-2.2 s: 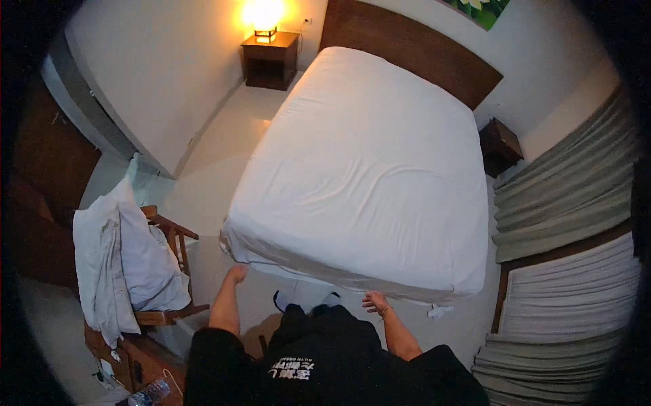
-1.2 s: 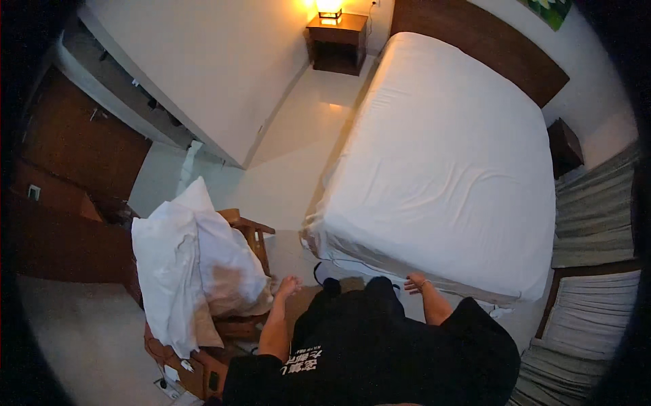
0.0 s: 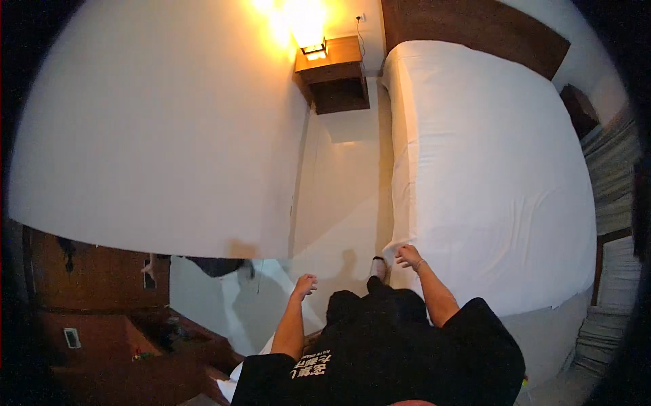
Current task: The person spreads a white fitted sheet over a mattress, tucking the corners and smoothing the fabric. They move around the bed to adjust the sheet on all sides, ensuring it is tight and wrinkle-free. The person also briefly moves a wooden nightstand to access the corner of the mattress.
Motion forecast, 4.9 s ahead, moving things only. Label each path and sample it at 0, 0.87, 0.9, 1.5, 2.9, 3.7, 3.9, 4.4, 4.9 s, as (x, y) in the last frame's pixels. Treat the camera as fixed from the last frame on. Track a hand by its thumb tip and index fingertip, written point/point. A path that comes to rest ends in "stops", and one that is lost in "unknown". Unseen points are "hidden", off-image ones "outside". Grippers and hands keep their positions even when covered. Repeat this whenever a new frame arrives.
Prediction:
left hand: (313, 281)/(315, 279) (328, 215)/(327, 219) (333, 209)/(333, 212) (290, 174)/(289, 177) (334, 128)/(332, 129) (320, 143)/(319, 143) (315, 153)/(313, 156) (311, 115)/(316, 127) (296, 88)/(310, 96)
right hand: (397, 251)/(397, 254) (391, 285)/(389, 289) (390, 280)/(388, 283) (383, 206)/(380, 210) (347, 207)/(346, 210) (359, 203)/(356, 212) (353, 219)/(348, 225) (376, 208)/(372, 198) (377, 132)/(369, 133)

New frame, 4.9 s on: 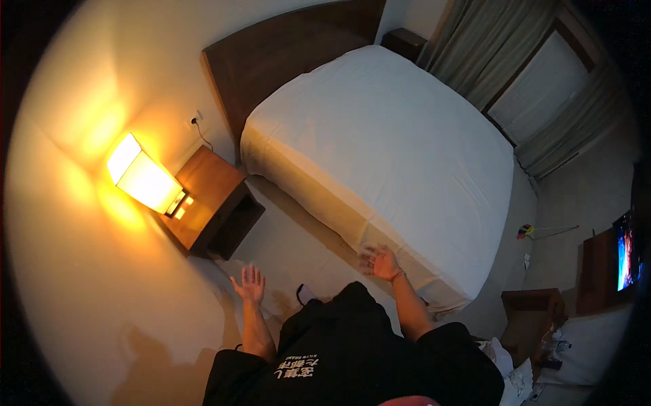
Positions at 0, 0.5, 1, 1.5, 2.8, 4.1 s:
left hand: (233, 276)/(249, 267) (244, 245)/(265, 242) (248, 235)/(262, 237) (222, 193)/(240, 189) (312, 109)/(332, 123) (303, 114)/(329, 118)
right hand: (378, 248)/(363, 253) (355, 195)/(336, 209) (369, 163)/(349, 168) (322, 170)/(316, 188) (441, 201)/(428, 187) (457, 192)/(438, 174)

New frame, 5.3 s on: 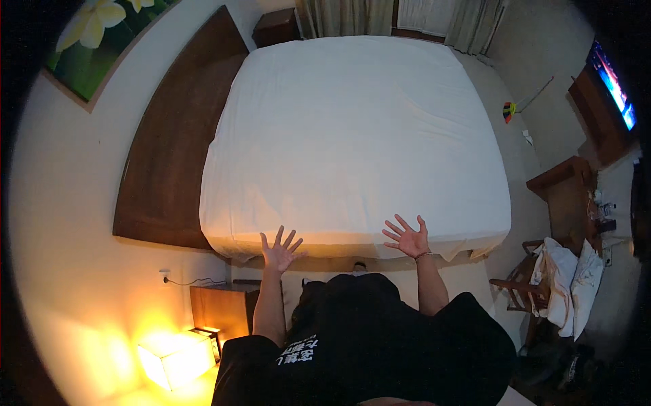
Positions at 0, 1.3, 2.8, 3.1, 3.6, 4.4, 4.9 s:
white bed sheet: (351, 132) (351, 132) (351, 132) (351, 132) (277, 154) (285, 153) (275, 155)
left hand: (261, 235)/(284, 228) (250, 261)/(264, 267) (270, 284)/(272, 288) (248, 259)/(250, 263) (218, 240)/(216, 239) (219, 253)/(217, 254) (215, 212)/(210, 213)
right hand: (420, 217)/(396, 216) (380, 199)/(357, 203) (341, 229)/(346, 238) (326, 248)/(333, 256) (289, 232)/(294, 234) (290, 235)/(296, 237) (287, 221)/(294, 205)

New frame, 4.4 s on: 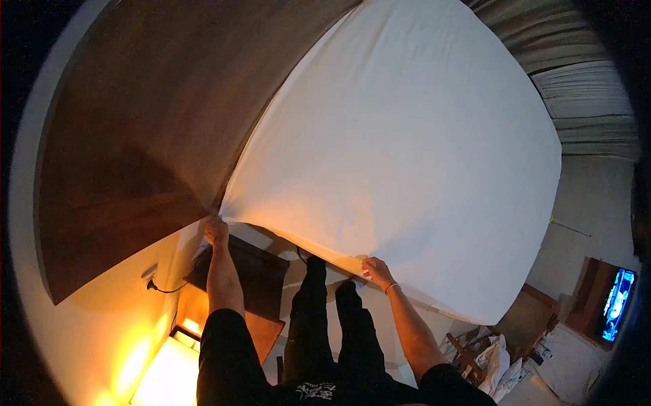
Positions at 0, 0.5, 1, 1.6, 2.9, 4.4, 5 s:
white bed sheet: (402, 147) (398, 149) (411, 151) (415, 149) (418, 103) (389, 162) (394, 191)
left hand: (226, 217)/(220, 215) (254, 168)/(240, 160) (265, 156)/(248, 143) (282, 130)/(264, 115) (331, 94)/(305, 87) (250, 213)/(246, 212) (288, 219)/(288, 218)
right hand: (364, 263)/(364, 262) (363, 239)/(380, 222) (358, 242)/(372, 219) (358, 239)/(368, 226) (335, 46)/(340, 38) (260, 222)/(252, 204) (364, 269)/(355, 254)

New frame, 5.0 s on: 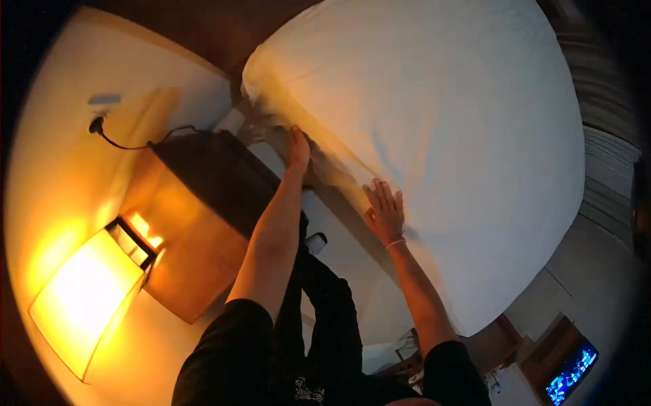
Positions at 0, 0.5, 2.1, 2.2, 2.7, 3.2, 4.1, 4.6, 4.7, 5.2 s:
white bed sheet: (432, 132) (409, 145) (424, 192) (426, 190) (426, 168) (419, 195) (432, 185) (433, 192) stops
left hand: (294, 125)/(293, 127) (297, 133)/(311, 126) (316, 140)/(316, 131) (314, 131)/(313, 122) (304, 122)/(304, 113) (333, 158)/(334, 153) (306, 132)/(299, 124) (296, 122)/(292, 119) (292, 119)/(290, 118) (279, 112)/(285, 113)
right hand: (368, 212)/(364, 188) (365, 200)/(367, 184) (369, 195)/(371, 184) (369, 194)/(372, 184) (324, 190)/(321, 180) (338, 188)/(346, 182) (353, 204)/(354, 197) (327, 196)/(340, 183) (320, 193)/(335, 179) (319, 183)/(335, 169)

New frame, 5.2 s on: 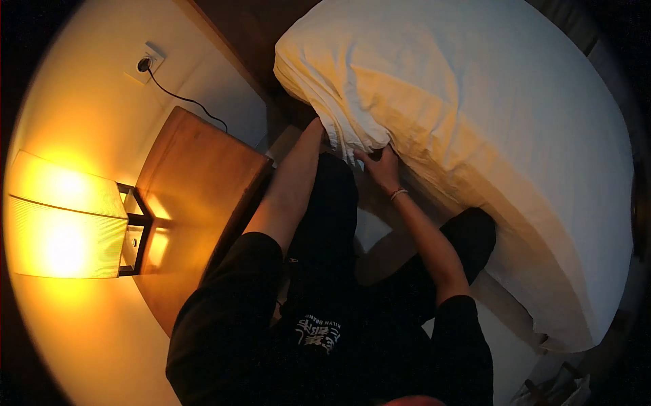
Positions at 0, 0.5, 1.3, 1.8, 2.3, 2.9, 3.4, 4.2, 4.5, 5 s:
white bed sheet: (488, 127) (488, 125) (486, 124) (486, 116) (480, 116) (482, 120) (478, 109) (469, 103) (469, 106) (467, 101)
left hand: (306, 107)/(313, 113) (311, 95)/(319, 100) (358, 133)/(359, 139) (365, 140)/(370, 149) (353, 128)/(354, 117) (340, 108)/(338, 115) (307, 109)/(312, 110) (330, 110)/(324, 110) (326, 110)/(323, 111) (345, 119)/(344, 122)
right hand: (358, 153)/(374, 140) (384, 155)/(388, 151) (374, 173)/(381, 151) (363, 178)/(357, 160) (380, 160)/(378, 151) (371, 167)/(379, 144) (363, 162)/(371, 145) (361, 162)/(370, 136) (359, 160)/(365, 139) (344, 152)/(346, 136)

